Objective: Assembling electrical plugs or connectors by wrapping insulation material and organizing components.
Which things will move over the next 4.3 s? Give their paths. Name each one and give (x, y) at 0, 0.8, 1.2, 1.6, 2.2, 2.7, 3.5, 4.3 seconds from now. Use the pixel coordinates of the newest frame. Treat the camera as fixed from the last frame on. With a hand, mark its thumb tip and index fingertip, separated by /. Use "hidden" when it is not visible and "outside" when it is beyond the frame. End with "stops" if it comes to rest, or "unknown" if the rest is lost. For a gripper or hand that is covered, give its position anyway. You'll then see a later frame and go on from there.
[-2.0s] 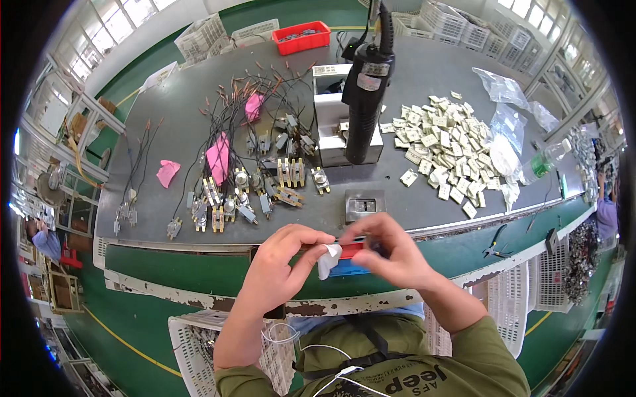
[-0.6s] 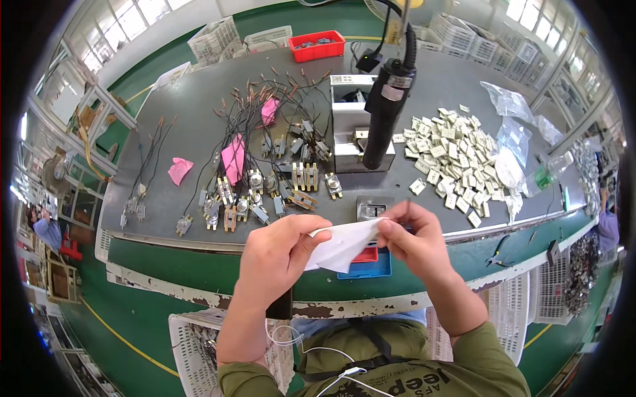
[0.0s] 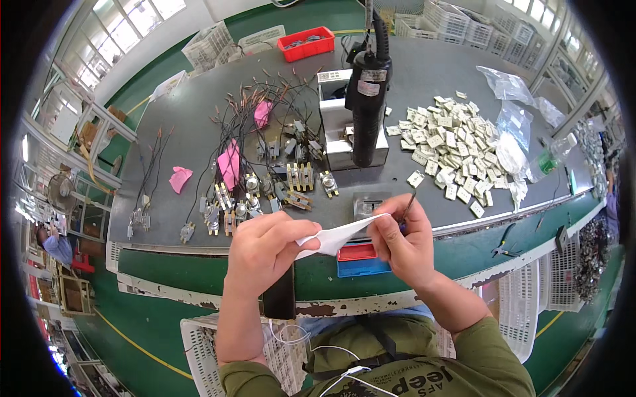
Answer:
white cloth: (336, 237) (336, 236) (311, 252) (297, 245) (298, 251) (291, 242) (297, 245) (324, 246)
small blue-handled screwdriver: (403, 220) (386, 213) (359, 233) (334, 249) (339, 245) (330, 252) (315, 264) (346, 266)
left hand: (312, 238)/(313, 226) (316, 236)/(311, 230) (305, 234)/(300, 225) (295, 223)/(288, 217) (300, 227)/(294, 222) (294, 226)/(288, 219) (296, 227)/(291, 222) (312, 257)/(305, 233)
right hand: (381, 218)/(382, 215) (369, 205)/(368, 204) (340, 233)/(338, 209) (305, 270)/(306, 245) (313, 253)/(316, 229) (334, 269)/(317, 251) (311, 272)/(294, 260) (328, 264)/(323, 254)

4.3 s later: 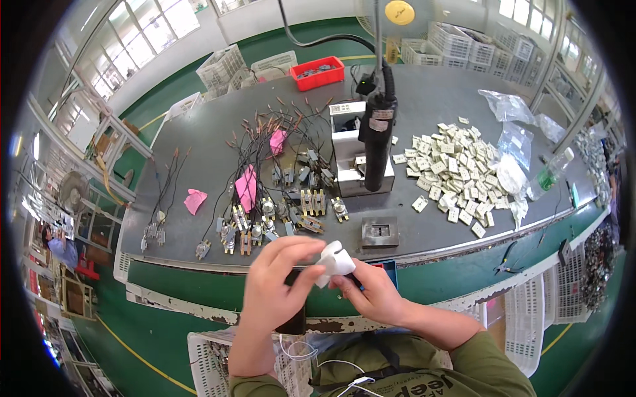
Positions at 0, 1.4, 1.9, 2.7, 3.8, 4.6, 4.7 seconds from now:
white cloth: (335, 262) (355, 280) (366, 271) (392, 277) (369, 287) (361, 310) (362, 310)
small blue-handled screwdriver: (354, 281) hidden (383, 271) (409, 272) (392, 276) (378, 296) (378, 295)
gray and brass switch with black wire: (289, 227) (289, 227) (278, 223) (240, 334) (317, 300) (334, 313) (333, 312)
left hand: (324, 271)/(319, 249) (344, 282)/(341, 272) (302, 233)/(292, 215) (227, 316)/(239, 293) (327, 316)/(309, 292) (341, 327)/(328, 303) (340, 325)/(328, 301)
right hand: (338, 280)/(333, 270) (351, 273)/(351, 272) (369, 273)/(367, 267) (398, 275)/(398, 270) (376, 285)/(373, 281) (364, 306)/(360, 302) (364, 304)/(361, 300)

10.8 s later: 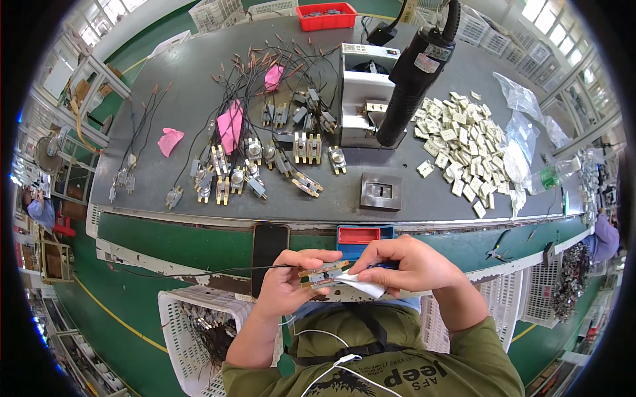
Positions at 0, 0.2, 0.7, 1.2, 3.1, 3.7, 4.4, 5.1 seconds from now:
white cloth: (363, 285) (363, 286) (362, 286) (362, 284) (357, 249) (371, 226) (333, 235) (336, 233)
small blue-handled screwdriver: (385, 266) (384, 266) (383, 266) (383, 265) (378, 259) (407, 239) (368, 220) (369, 224)
right hand: (365, 278)/(357, 275) (364, 279)/(357, 277) (364, 279)/(357, 278) (365, 279)/(358, 277) (358, 275)/(366, 214) (389, 242)/(384, 218) (342, 237)/(338, 215) (347, 232)/(352, 221)

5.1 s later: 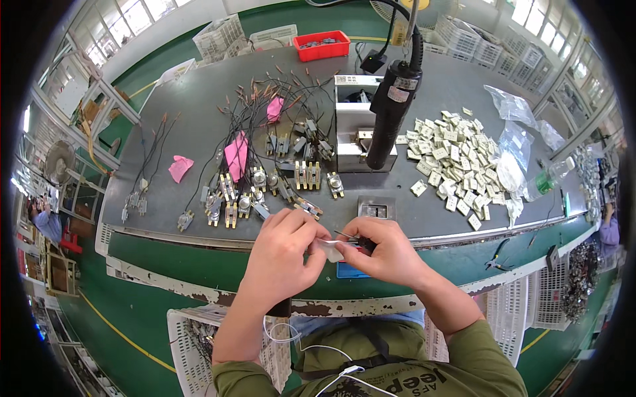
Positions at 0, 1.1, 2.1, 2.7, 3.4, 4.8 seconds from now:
white cloth: (331, 250) (339, 252) (303, 247) (306, 244) (328, 241) (352, 239)
small blue-handled screwdriver: (361, 241) hidden (334, 262) (321, 266) hidden hidden
left hand: (312, 241)/(317, 238) (312, 232)/(311, 231) (309, 224)/(304, 215) (312, 223)/(306, 218) (319, 275)/(320, 250) (354, 281)/(357, 267)
right hand: (341, 248)/(346, 239) (371, 232)/(368, 235) (336, 275)/(322, 262) (320, 274)/(307, 266) (331, 262)/(322, 247) (362, 237)/(355, 232)

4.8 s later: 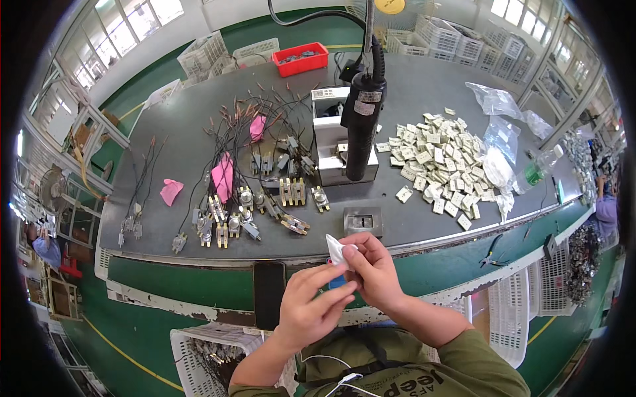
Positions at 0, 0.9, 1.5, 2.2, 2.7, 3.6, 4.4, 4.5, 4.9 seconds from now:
white cloth: (337, 252) (350, 265) (355, 263) (354, 262) (351, 265) (359, 266) (357, 273) (355, 278) (335, 297)
small blue-handled screwdriver: hidden (372, 268) (378, 268) (376, 266) (375, 269) (367, 265) (383, 267) (381, 272) (360, 290)
gray and brass switch with black wire: (294, 224) (293, 222) hidden hidden hidden (273, 309) (292, 303) (294, 303) (304, 307)
left hand: (342, 293)/(343, 280) (302, 219)/(279, 217) (233, 237)/(236, 229) (186, 240)/(193, 225) (180, 240)/(165, 221) (289, 327)/(233, 287) (307, 320)/(285, 292) (309, 320)/(287, 292) (318, 326)/(299, 295)
right hand: (346, 250)/(339, 245) (356, 268)/(352, 260) (363, 265)/(359, 260) (361, 264)/(356, 259) (359, 267)/(354, 261) (366, 268)/(362, 264) (368, 277)/(363, 269) (365, 281)/(360, 274) (344, 299)/(337, 292)

